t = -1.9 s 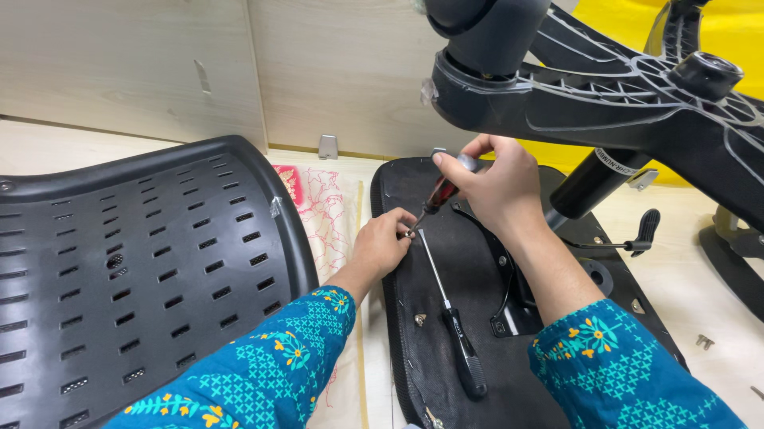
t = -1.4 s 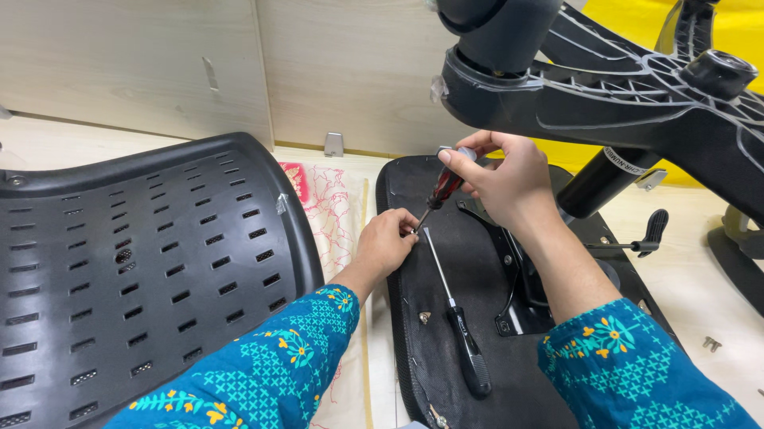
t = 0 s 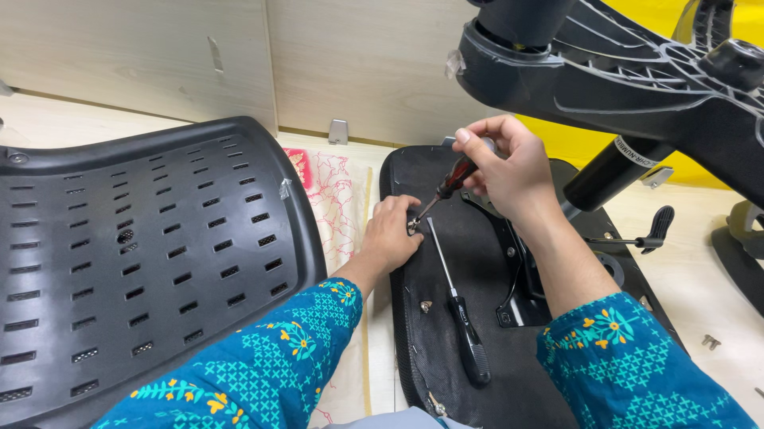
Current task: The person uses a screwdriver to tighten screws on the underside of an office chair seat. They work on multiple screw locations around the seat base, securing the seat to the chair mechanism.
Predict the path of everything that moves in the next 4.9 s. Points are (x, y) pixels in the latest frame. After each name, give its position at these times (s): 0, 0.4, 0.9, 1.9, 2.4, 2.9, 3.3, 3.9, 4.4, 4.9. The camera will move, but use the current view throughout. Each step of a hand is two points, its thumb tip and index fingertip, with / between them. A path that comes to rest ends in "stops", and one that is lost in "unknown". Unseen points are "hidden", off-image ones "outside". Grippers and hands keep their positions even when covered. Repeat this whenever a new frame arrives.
left hand: (420, 238)/(414, 204) (436, 253)/(389, 204) stops
right hand: (462, 137)/(468, 135) (460, 141)/(476, 145) (462, 141)/(470, 139) (479, 128)/(462, 121) (473, 131)/(463, 123) (463, 132)/(466, 126) (457, 138)/(479, 141) (451, 139)/(474, 140) (459, 140)/(486, 143) (451, 145)/(474, 146)

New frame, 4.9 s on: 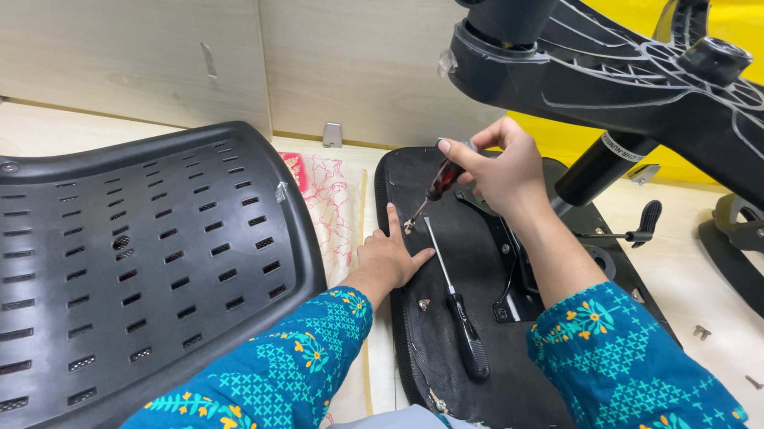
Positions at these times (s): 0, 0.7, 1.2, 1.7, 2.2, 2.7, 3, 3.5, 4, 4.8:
right hand: (446, 144)/(469, 145) (449, 139)/(466, 142) (449, 140)/(472, 145) (452, 143)/(464, 145) (466, 136)/(466, 131) (476, 133)/(465, 124) (458, 142)/(482, 145) (453, 145)/(472, 145) (459, 138)/(465, 136) (462, 141)/(480, 150)

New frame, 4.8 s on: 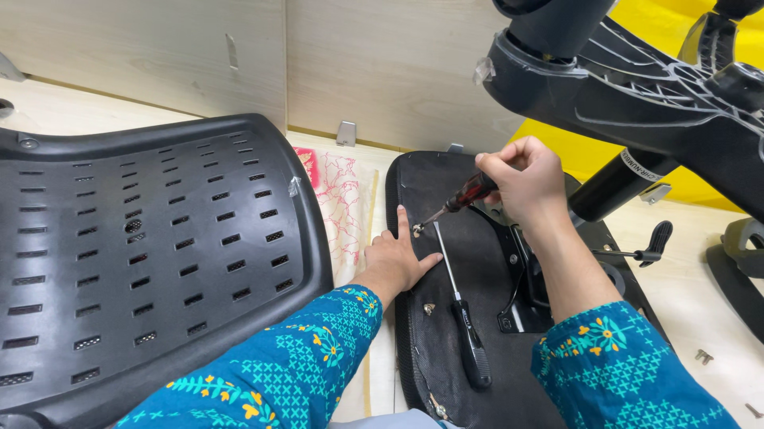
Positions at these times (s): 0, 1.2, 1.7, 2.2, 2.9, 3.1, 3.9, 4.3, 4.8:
red-handled screwdriver: (464, 197) (454, 186) (450, 188) (457, 188) (456, 189) (460, 188) (466, 197) (457, 190) (455, 191)
right hand: (478, 150)/(495, 159) (468, 147)/(488, 156) (478, 144)/(473, 134) (477, 148)/(473, 156) (501, 146)/(481, 142) (478, 155)/(494, 160) (478, 160)/(503, 170) (495, 151)/(481, 138) (490, 146)/(477, 147)

